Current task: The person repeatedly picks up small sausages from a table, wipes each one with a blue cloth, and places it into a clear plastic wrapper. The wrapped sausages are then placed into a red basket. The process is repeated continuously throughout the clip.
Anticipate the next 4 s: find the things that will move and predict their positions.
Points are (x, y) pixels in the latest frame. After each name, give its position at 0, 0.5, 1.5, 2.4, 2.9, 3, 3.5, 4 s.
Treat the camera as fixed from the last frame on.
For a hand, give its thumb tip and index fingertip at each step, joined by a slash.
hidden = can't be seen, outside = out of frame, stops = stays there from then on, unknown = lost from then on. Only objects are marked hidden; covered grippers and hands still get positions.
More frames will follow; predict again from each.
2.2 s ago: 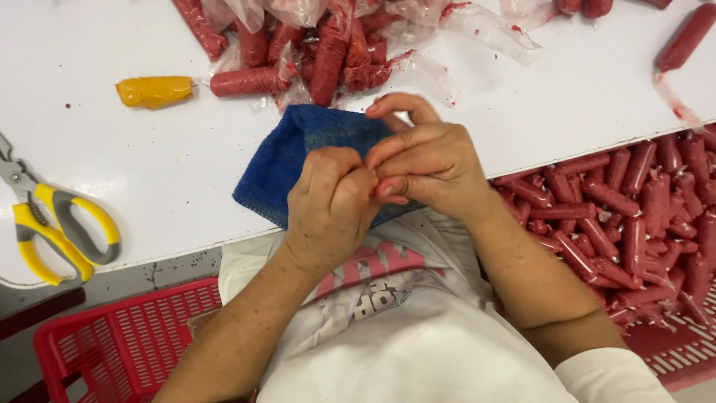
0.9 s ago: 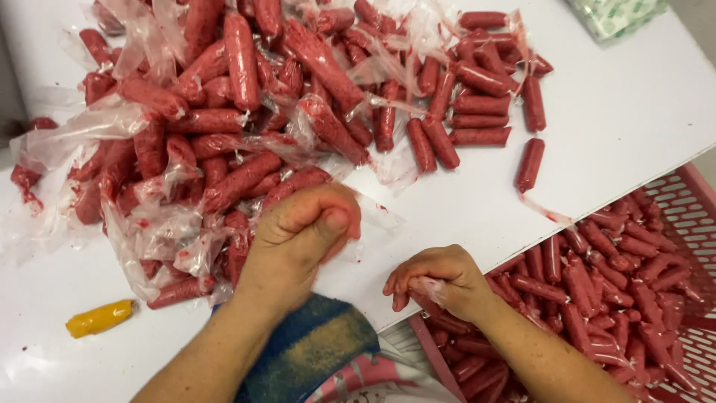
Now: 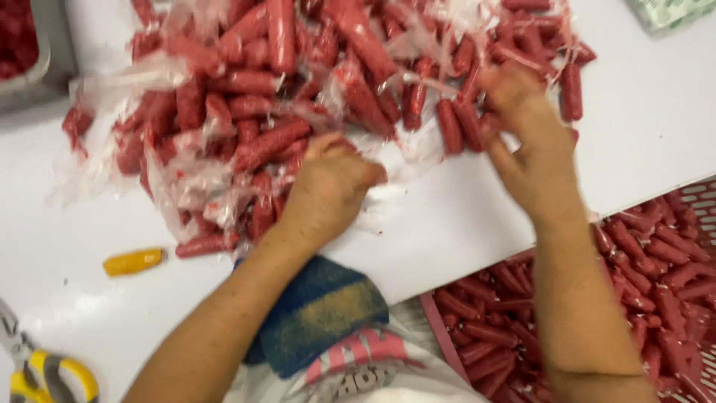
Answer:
red sausage in plastic casing: hidden (378, 245) (343, 309) (324, 327) (292, 353) (296, 343) (334, 311) (414, 220)
left hand: (377, 183)/(383, 185) (360, 203)/(374, 212) (327, 374)/(328, 397) (300, 351)/(293, 345) (308, 386)/(288, 353) (310, 356)/(293, 339) (322, 319)/(321, 303) (286, 225)/(280, 205)
right hand: (480, 126)/(475, 76) (392, 258)/(393, 260) (321, 376)/(323, 370) (334, 318)/(335, 317) (301, 366)/(289, 365) (310, 356)/(287, 351) (329, 310)/(350, 283) (377, 210)/(383, 206)

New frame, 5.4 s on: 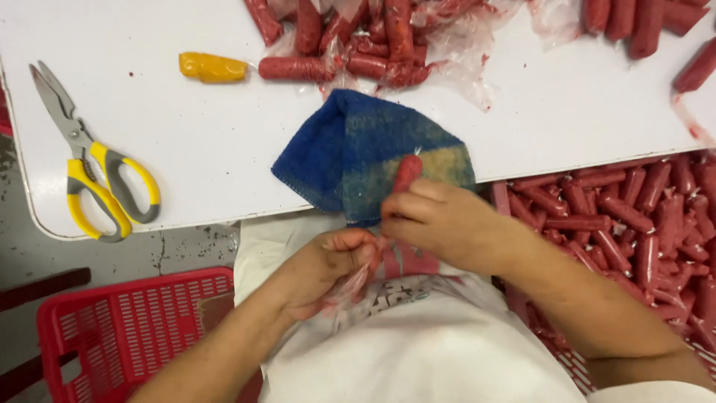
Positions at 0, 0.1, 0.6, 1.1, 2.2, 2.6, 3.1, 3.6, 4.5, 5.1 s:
red sausage in plastic casing: (405, 181) (413, 191) (401, 263) (425, 161) (465, 133) outside hidden hidden hidden hidden
red sausage in plastic casing: hidden hidden hidden hidden hidden hidden (504, 101) (465, 181) (392, 271) (398, 170)
left hand: (375, 253)/(381, 258) (381, 268)/(384, 272) (384, 241)/(397, 234) (424, 161)/(406, 171) (467, 79)/(459, 112) (430, 19)/(436, 9) (497, 123)/(474, 2) (487, 169)/(440, 208) (401, 246)/(412, 241) (382, 164)/(381, 166)
right hand: (397, 236)/(379, 229) (414, 241)/(395, 232) (457, 260)/(449, 276) (421, 179)/(419, 178) (445, 143)/(433, 157) outside (512, 63)/(479, 72) (468, 157)/(443, 188) (433, 242)/(444, 260) (420, 181)/(403, 179)

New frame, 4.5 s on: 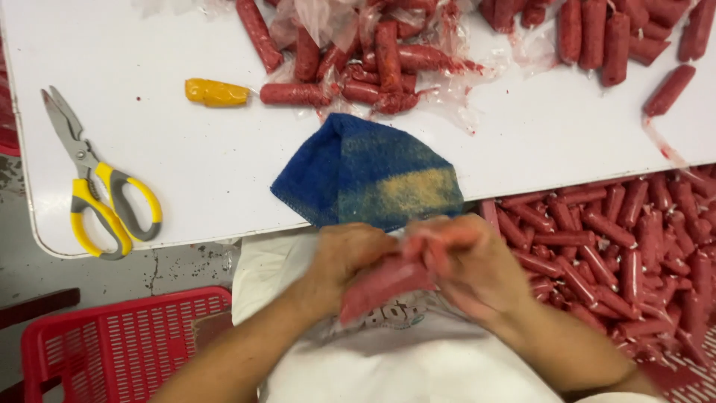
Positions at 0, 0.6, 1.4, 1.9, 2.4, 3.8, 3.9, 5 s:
red sausage in plastic casing: (383, 287) (388, 191) (365, 173) (388, 151) (429, 170) hidden hidden hidden
red sausage in plastic casing: hidden hidden hidden hidden hidden (408, 171) (414, 175) (384, 308)
left hand: (391, 263)/(402, 258) (373, 186)/(371, 188) (371, 195)/(352, 176) (311, 151)/(320, 116) (440, 150)/(435, 159) (417, 120)/(425, 112) (436, 133)/(438, 116) (364, 309)/(378, 310)
right hand: (421, 258)/(432, 276) (408, 201)/(392, 200) (363, 184)/(372, 159) (367, 153)/(360, 148) (423, 163)/(401, 170) (403, 193)/(398, 171) (398, 205)/(400, 191) (419, 320)/(402, 327)

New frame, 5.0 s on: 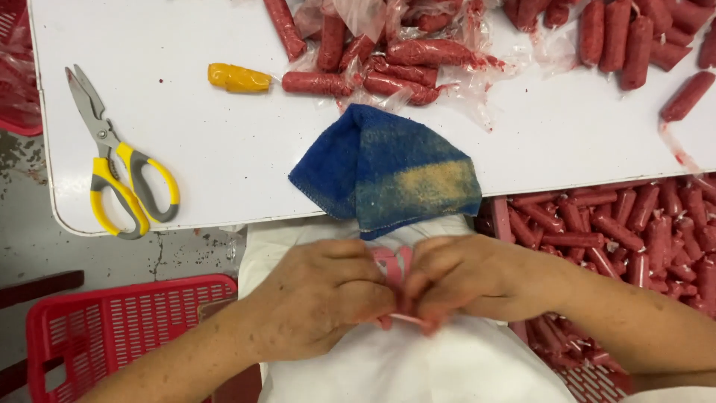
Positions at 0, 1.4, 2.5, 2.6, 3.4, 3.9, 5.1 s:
yellow wrapped sausage: (238, 77) (373, 157) outside stops
red sausage in plastic casing: (401, 300) (394, 145) (388, 153) (387, 148) (397, 145) (476, 129) hidden
left hand: (381, 301)/(393, 303) (364, 168)/(366, 132) (399, 167)/(378, 145) (402, 177)/(384, 154) (402, 151)/(419, 122) outside/(407, 14) (302, 180)/(352, 192)
right hand: (437, 313)/(417, 320) (403, 135)/(391, 124) (411, 166)/(379, 152) (404, 158)/(383, 142) (391, 145)/(380, 134) (484, 81)/(463, 96) (416, 179)/(414, 190)

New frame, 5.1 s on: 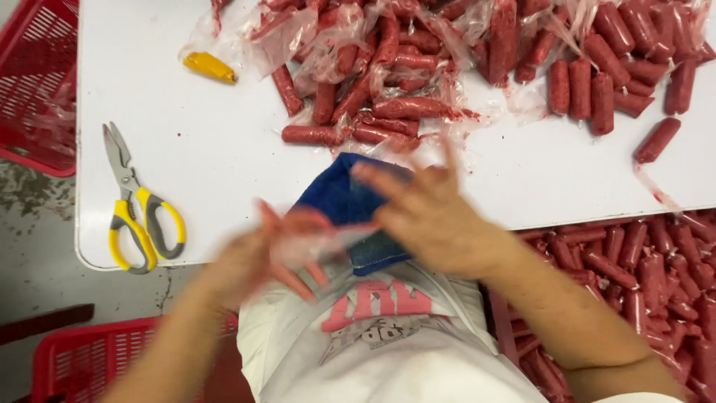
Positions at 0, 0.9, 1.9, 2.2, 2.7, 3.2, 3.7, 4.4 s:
red sausage in plastic casing: (383, 182) (380, 171) (418, 209) (509, 155) hidden hidden hidden hidden
red sausage in plastic casing: (412, 107) (412, 107) (412, 107) (412, 107) (434, 121) (424, 188) (382, 209) (360, 368)
left hand: (290, 220)/(337, 229) (414, 198)/(403, 218) (418, 196)/(423, 195) (455, 56)/(459, 54) (439, 138)/(429, 134) (430, 155)/(430, 162) (234, 326)/(266, 315) (367, 328)/(373, 321)
right hand: (395, 218)/(392, 228) (404, 190)/(404, 189) (395, 210)/(411, 198) (506, 116)/(500, 116) (482, 212)/(471, 192) (413, 195)/(403, 192) (386, 242)/(377, 247) (404, 346)/(410, 367)

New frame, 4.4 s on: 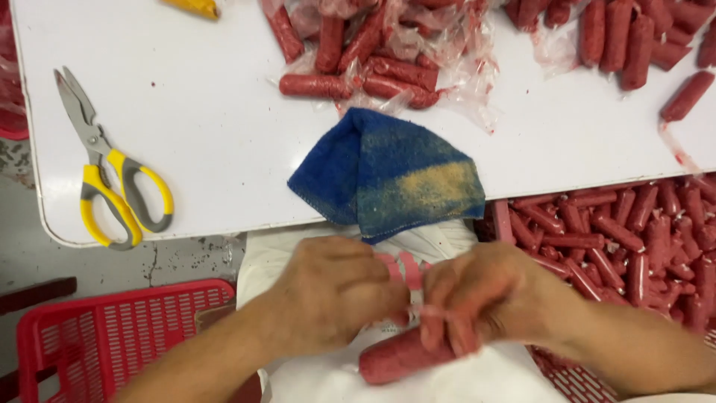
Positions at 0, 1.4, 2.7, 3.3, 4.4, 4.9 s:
red sausage in plastic casing: (405, 354) (408, 170) outside outside hidden hidden
red sausage in plastic casing: (403, 73) (403, 73) hidden (528, 136) (404, 238) (432, 182)
left hand: (399, 304)/(400, 295) (421, 190)/(398, 184) (484, 55)/(503, 15) (623, 78)/(608, 95) (433, 221)/(432, 220) (450, 177)/(432, 160)
right hand: (450, 326)/(451, 345) (424, 194)/(408, 175) (598, 12)/(612, 19) (514, 131)/(503, 86) (449, 205)/(453, 211) (443, 181)/(438, 185)

